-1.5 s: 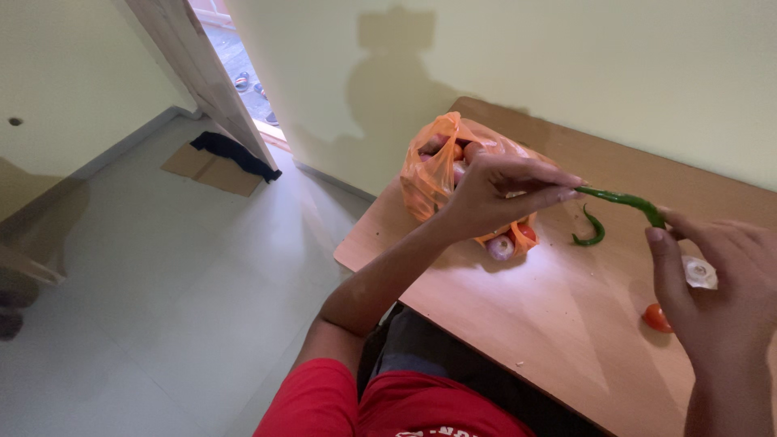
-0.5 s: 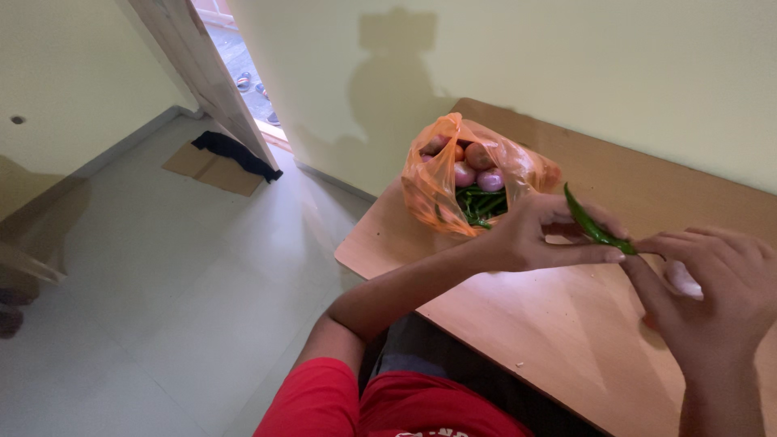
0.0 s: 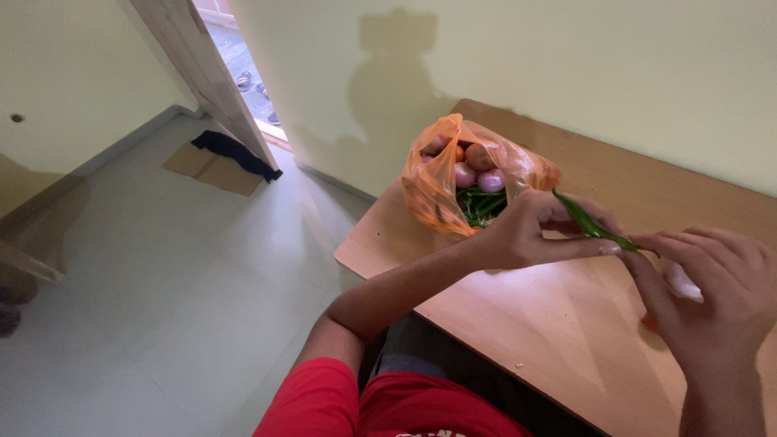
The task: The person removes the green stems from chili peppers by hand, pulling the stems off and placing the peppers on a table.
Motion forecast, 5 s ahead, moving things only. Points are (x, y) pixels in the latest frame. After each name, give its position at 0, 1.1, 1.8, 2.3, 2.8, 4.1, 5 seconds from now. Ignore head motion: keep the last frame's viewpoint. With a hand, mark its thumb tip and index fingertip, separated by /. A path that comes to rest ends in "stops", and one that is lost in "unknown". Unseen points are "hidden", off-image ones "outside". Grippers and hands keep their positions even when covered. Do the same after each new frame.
long green chili pepper: (591, 227) (562, 215) (599, 199) (586, 209) (582, 220) (637, 218) (603, 240)
left hand: (601, 250)/(609, 235) (598, 249)/(604, 238) (569, 206)/(574, 196) (594, 237)/(604, 213) (589, 243)/(597, 227) (570, 207)/(572, 190) (595, 251)/(615, 230)
right hand: (629, 253)/(647, 248) (620, 253)/(636, 263) (641, 249)/(655, 248) (633, 249)/(645, 250) (634, 244)/(649, 251) (665, 249)/(686, 245) (618, 249)/(632, 256)

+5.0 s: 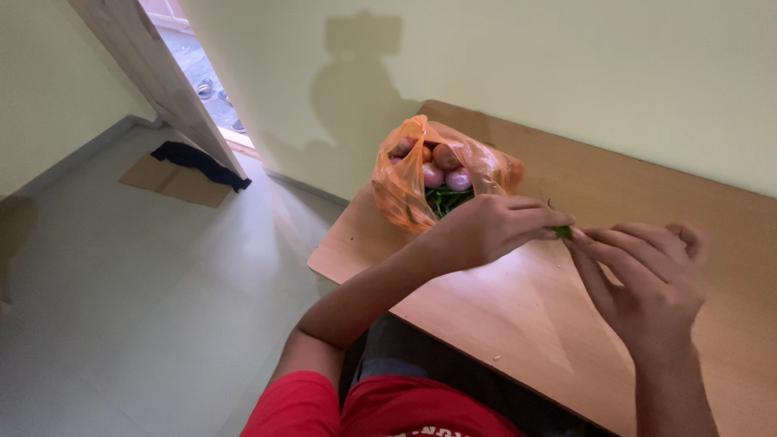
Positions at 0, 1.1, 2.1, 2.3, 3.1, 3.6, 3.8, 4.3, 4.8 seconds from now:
long green chili pepper: (559, 231) (600, 175) (589, 222) (585, 216) (586, 210) (604, 191) (592, 191) (577, 220) (578, 202)
left hand: (552, 241)/(568, 220) (534, 201)/(540, 171) (547, 236)/(563, 210) (537, 227)/(560, 202) (534, 218)/(549, 196) (513, 194)/(531, 177) (527, 193)/(550, 169) (542, 229)/(573, 206) (514, 211)/(554, 183)
right hand: (573, 239)/(585, 244) (636, 232)/(645, 226) (653, 223)/(642, 232) (636, 231)/(639, 237) (609, 234)/(626, 227) (637, 233)/(649, 224) (624, 228)/(634, 227) (594, 236)/(602, 238) (616, 235)/(628, 237)

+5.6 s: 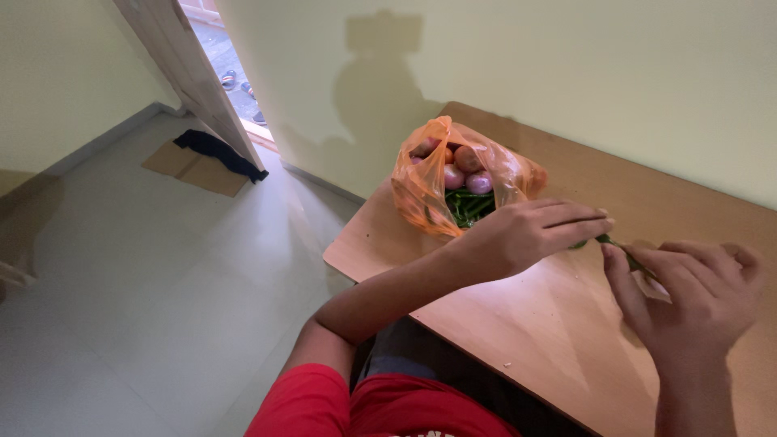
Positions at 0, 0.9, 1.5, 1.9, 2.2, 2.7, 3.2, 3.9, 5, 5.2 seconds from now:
long green chili pepper: (603, 238) (607, 228) (601, 219) (602, 227) (589, 236) (593, 249) (610, 231) (612, 217) (555, 228) (555, 231)
left hand: (574, 244)/(611, 220) (577, 235)/(606, 212) (558, 229)/(586, 202) (551, 225)/(584, 210) (570, 248)/(584, 228) (578, 264)/(595, 239) (551, 237)/(578, 219) (591, 250)/(615, 194) (595, 244)/(604, 230) (588, 244)/(597, 241)
right hand: (621, 256)/(637, 264) (622, 242)/(637, 251) (632, 247)/(644, 248) (637, 247)/(648, 246) (616, 248)/(630, 246) (609, 257)/(624, 256) (658, 250)/(670, 249) (638, 244)/(637, 251) (606, 254)/(613, 250) (614, 249)/(623, 250)

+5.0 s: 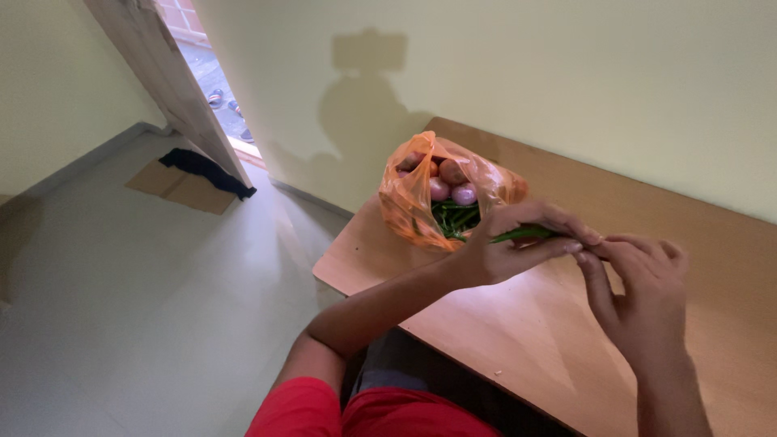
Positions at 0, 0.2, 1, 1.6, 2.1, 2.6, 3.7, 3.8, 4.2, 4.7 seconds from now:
long green chili pepper: (532, 232) (532, 235) (573, 227) (564, 249) (563, 238) (583, 228) (538, 232) (540, 228) (558, 232) (573, 237)
left hand: (568, 246)/(575, 232) (561, 246)/(569, 242) (550, 230)/(562, 210) (554, 260)/(570, 239) (513, 233)/(552, 214) (552, 246)/(562, 230) (557, 252)/(566, 236) (553, 242)/(560, 225) (535, 218)/(539, 202) (554, 233)/(569, 210)
right hand: (581, 255)/(587, 251) (588, 251)/(597, 251) (598, 245)/(613, 242) (584, 260)/(589, 253) (607, 262)/(613, 261) (601, 250)/(621, 255) (586, 252)/(596, 251) (587, 253)/(598, 251) (585, 254)/(596, 248) (597, 248)/(604, 247)

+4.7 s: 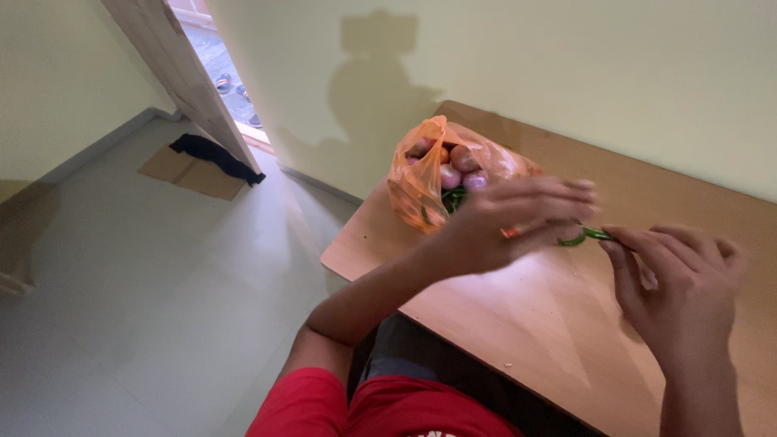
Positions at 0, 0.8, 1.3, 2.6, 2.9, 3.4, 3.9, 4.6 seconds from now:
long green chili pepper: (589, 232) (609, 219) (605, 228) (596, 199) (581, 205) (572, 214) (564, 227) (595, 234)
left hand: (571, 229)/(589, 205) (552, 228)/(595, 203) (554, 233)/(594, 214) (520, 201)/(552, 180) (526, 192)/(552, 174) (537, 189)/(566, 172) (572, 258)/(608, 234) (560, 245)/(594, 219)
right hand: (614, 244)/(622, 243) (650, 256)/(652, 254) (617, 251)/(633, 249) (640, 243)/(650, 258) (622, 249)/(629, 262) (606, 251)/(614, 268) (612, 250)/(606, 264) (625, 249)/(636, 249)

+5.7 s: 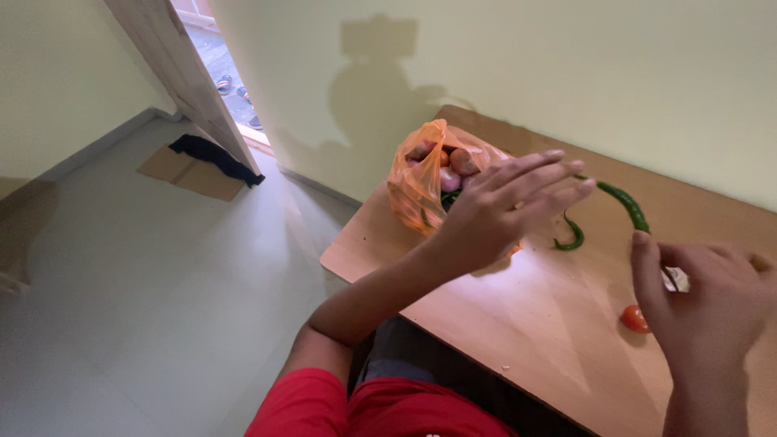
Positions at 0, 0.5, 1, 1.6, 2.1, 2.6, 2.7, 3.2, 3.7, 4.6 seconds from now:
long green chili pepper: (619, 194) (596, 228) (617, 213) (603, 201) (594, 231) (570, 233) (571, 230) (595, 232) (594, 226) (590, 231)
left hand: (536, 202)/(585, 181) (571, 253)/(609, 227) (539, 222)/(577, 195) (578, 244)/(609, 230) (566, 243)/(592, 220) (573, 255)/(610, 235) (569, 252)/(609, 233) (571, 245)/(601, 219) (553, 232)/(590, 207) (558, 237)/(590, 214)
right hand: (646, 250)/(652, 268) (614, 251)/(628, 258) (665, 253)/(668, 257) (641, 235)/(633, 260) (620, 247)/(629, 249) (607, 252)/(621, 260) (615, 253)/(627, 263) (618, 249)/(626, 264) (636, 251)/(639, 266) (616, 254)/(626, 265)

